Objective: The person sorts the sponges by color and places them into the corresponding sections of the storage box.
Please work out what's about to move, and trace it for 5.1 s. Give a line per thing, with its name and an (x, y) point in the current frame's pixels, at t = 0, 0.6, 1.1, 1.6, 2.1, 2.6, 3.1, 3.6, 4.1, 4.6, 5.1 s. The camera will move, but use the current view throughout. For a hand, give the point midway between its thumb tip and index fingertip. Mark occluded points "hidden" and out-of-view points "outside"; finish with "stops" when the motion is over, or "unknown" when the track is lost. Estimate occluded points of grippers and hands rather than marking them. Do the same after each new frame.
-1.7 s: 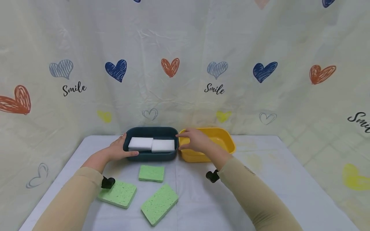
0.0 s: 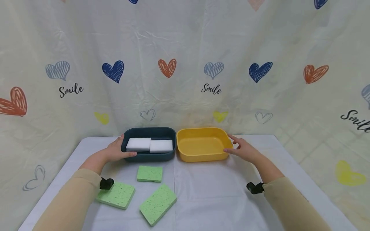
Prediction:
small green sponge: (150, 174) (150, 174) (150, 174) (150, 174) (150, 174) (150, 174) (150, 174) (150, 174) (150, 174) (150, 168) (157, 155)

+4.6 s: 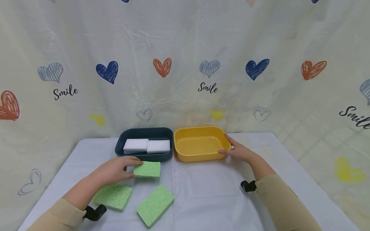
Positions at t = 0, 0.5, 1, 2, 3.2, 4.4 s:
small green sponge: (147, 169) (154, 156) (175, 148) (188, 146) stops
left hand: (144, 171) (151, 159) (173, 149) (189, 146) (182, 145) (169, 195)

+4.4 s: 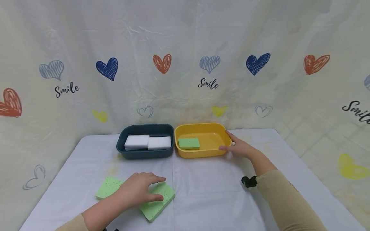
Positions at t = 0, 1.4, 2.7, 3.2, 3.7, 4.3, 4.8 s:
green speckled sponge: (157, 202) (159, 189) (158, 188) (162, 173) (183, 148) (206, 137) (213, 140)
left hand: (170, 191) (170, 191) (155, 191) (159, 176) (180, 153) (205, 140) (213, 141)

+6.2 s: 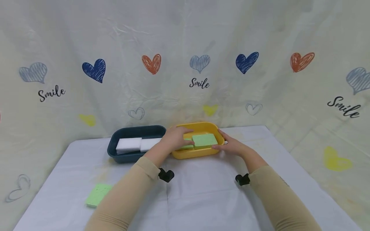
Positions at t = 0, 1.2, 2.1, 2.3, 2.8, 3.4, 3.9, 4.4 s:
green speckled sponge: (99, 195) (99, 195) (102, 199) (100, 199) (98, 197) (105, 190) (127, 172) (168, 155)
left hand: (199, 138) (127, 175) (109, 197) (108, 198) (107, 198) (116, 188) (138, 169) (172, 150)

